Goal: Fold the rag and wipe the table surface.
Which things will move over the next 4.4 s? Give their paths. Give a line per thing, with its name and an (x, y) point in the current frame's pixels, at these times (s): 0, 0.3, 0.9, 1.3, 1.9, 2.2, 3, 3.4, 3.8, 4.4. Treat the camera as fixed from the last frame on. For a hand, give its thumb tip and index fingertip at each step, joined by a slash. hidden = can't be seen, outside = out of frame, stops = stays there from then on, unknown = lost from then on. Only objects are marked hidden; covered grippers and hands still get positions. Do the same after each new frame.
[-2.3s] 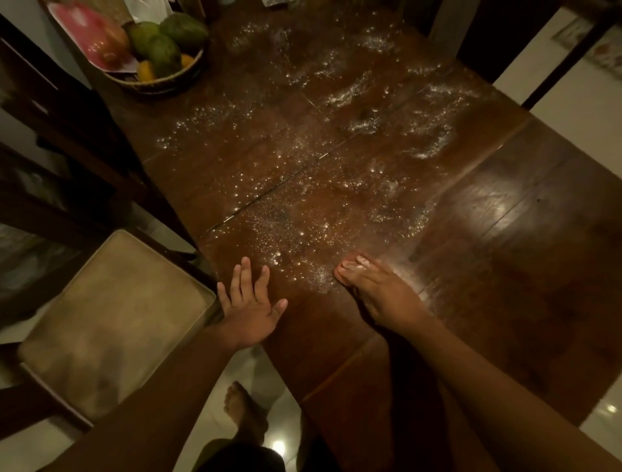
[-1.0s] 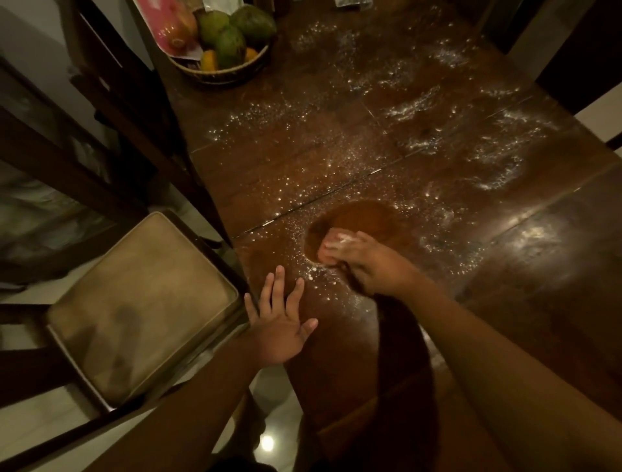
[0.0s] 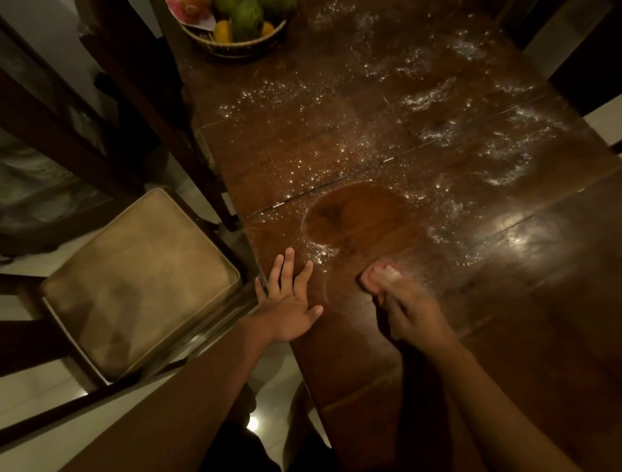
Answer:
pink cleaning rag: (379, 275) (328, 226) (301, 258) (360, 280) (300, 279) (347, 264) (297, 216) (267, 206) (305, 191) (305, 265)
left hand: (322, 308)/(309, 263) (321, 307)/(310, 262) (276, 262)/(274, 220) (290, 268)/(282, 230) (281, 274)/(281, 231) (253, 242)/(263, 207) (253, 185)/(253, 155) (252, 186)/(254, 155) (251, 184)/(253, 155) (247, 205)/(257, 163)
right hand: (391, 294)/(372, 271) (333, 249)/(317, 223) (322, 283)/(293, 268) (367, 307)/(348, 276) (304, 309)/(286, 280) (337, 284)/(342, 249) (315, 233)/(288, 226) (284, 228)/(253, 209) (309, 218)/(291, 186) (300, 287)/(288, 255)

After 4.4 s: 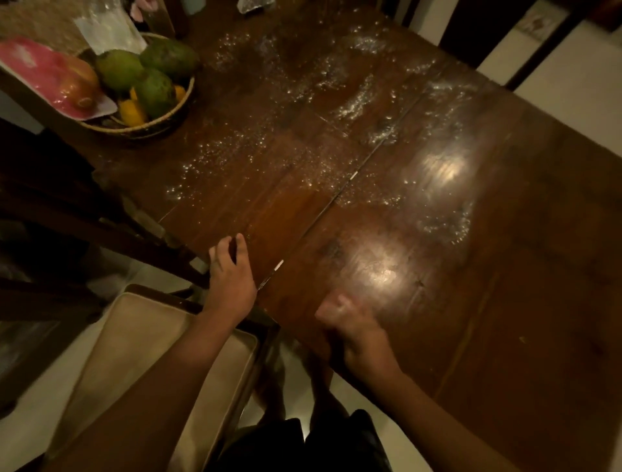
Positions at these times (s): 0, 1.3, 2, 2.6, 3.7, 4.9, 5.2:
pink cleaning rag: (334, 310) (547, 351) (427, 314) (348, 193) (234, 163) (202, 139) (181, 173)
left hand: (246, 278)/(237, 233) (328, 319)/(335, 290) (250, 259)/(250, 230) (244, 240)/(233, 202) stops
right hand: (338, 333)/(317, 311) (541, 360)/(548, 338) (430, 340)/(422, 301) (346, 212)/(343, 184) (255, 181)/(221, 167) (229, 149)/(193, 147) (212, 177)/(177, 185)

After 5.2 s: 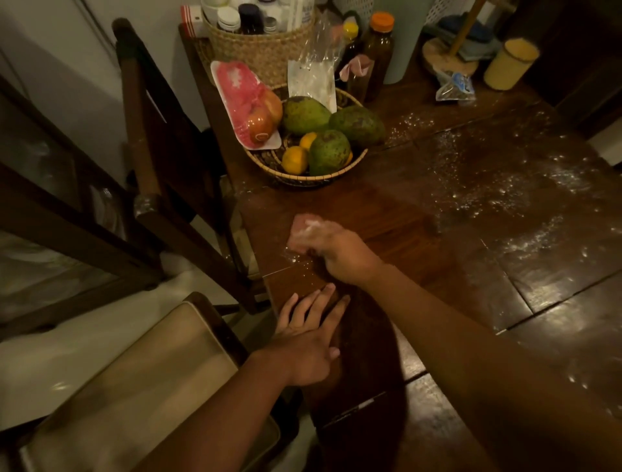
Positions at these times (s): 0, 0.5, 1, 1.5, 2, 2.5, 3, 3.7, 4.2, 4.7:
pink cleaning rag: (305, 234) (354, 274) (357, 294) (292, 206) (339, 292) (374, 324) (276, 200) (251, 209) (301, 209) (352, 312)
left hand: (333, 347)/(348, 294) (334, 344)/(345, 297) (403, 328)/(370, 279) (283, 221)/(299, 197) (326, 303)/(352, 300) (347, 327)/(388, 330) (275, 217)/(287, 196) (249, 204)/(259, 183) (288, 226)/(315, 208) (328, 320)/(368, 322)
right hand: (333, 252)/(295, 243) (368, 301)/(342, 277) (407, 360)/(403, 320) (409, 360)/(404, 322) (410, 358)/(412, 321) (420, 356)/(434, 320) (396, 365)/(406, 320) (395, 361)/(401, 320) stops

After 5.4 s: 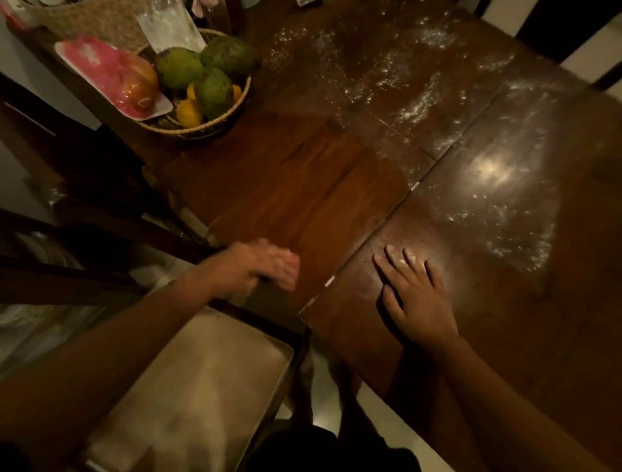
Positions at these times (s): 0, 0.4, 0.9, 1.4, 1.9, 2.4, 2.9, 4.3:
pink cleaning rag: (280, 266) (375, 299) (378, 252) (508, 346) (565, 293) (583, 257) (593, 214) (521, 216)
left hand: (262, 275)/(294, 274) (364, 313)/(405, 297) (384, 270)/(393, 244) (486, 373)/(527, 340) (547, 314)/(590, 288) (568, 281)/(597, 255) (592, 235)/(605, 203) (537, 240)/(525, 200)
right hand: (387, 286)/(379, 255) (437, 343)/(430, 308) (561, 357)/(555, 323) (617, 349)/(605, 317) outside/(604, 317) outside/(598, 319) outside (612, 154)/(583, 135)

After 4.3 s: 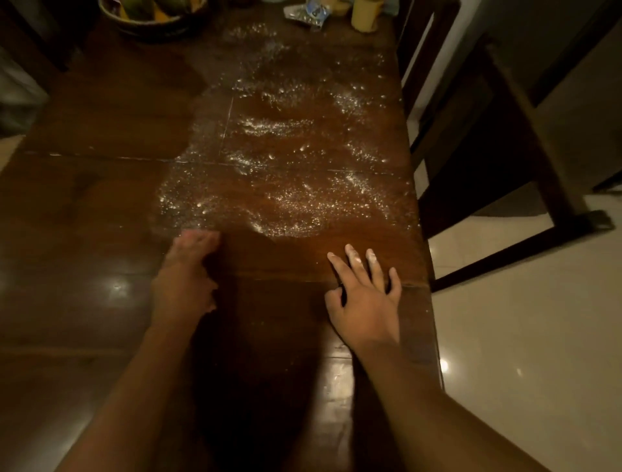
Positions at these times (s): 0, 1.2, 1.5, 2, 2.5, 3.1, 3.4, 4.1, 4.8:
pink cleaning rag: (198, 244) (193, 226) (233, 212) (132, 215) (116, 206) (168, 187) (254, 242) (262, 278) (230, 398)
left hand: (203, 286)/(218, 238) (185, 261)/(208, 221) (227, 234)/(248, 206) (124, 205)/(128, 187) (142, 197)/(132, 181) (183, 180)/(179, 164) (264, 258)/(287, 240) (269, 286)/(275, 262) (247, 358)/(223, 358)
right hand: (335, 287)/(334, 250) (311, 296)/(293, 264) (311, 291)/(292, 261) (313, 287)/(293, 260) (313, 288)/(294, 263) (313, 287)/(293, 262) (312, 287)/(292, 263) (414, 304)/(383, 285) (470, 247)/(430, 218)

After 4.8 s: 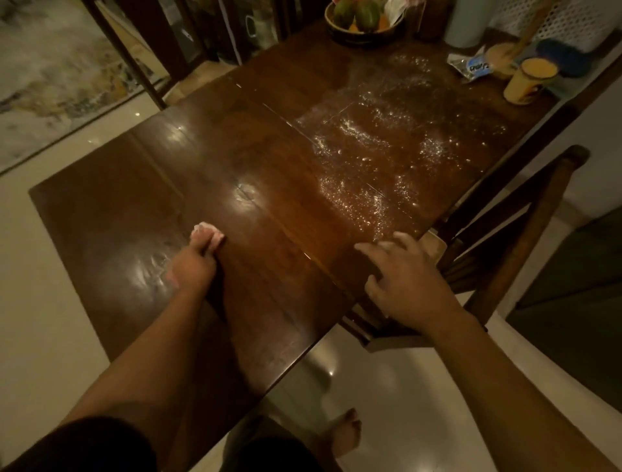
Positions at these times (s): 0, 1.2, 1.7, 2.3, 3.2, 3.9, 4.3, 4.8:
pink cleaning rag: (197, 250) (385, 193) (383, 197) (302, 198) (315, 158) (318, 149) (315, 144) (294, 116)
left hand: (219, 239)/(213, 233) (389, 200)/(411, 187) (374, 200)/(400, 204) (306, 208)/(324, 211) (323, 168)/(342, 156) (320, 157)/(341, 148) (317, 153)/(337, 143) (300, 117)/(308, 107)
right hand: (367, 274)/(360, 238) (492, 226)/(530, 188) (482, 226)/(507, 190) (430, 203)/(439, 181) (376, 204)/(389, 189) (375, 206)/(387, 191) (370, 208)/(377, 194) (360, 215)/(359, 199)

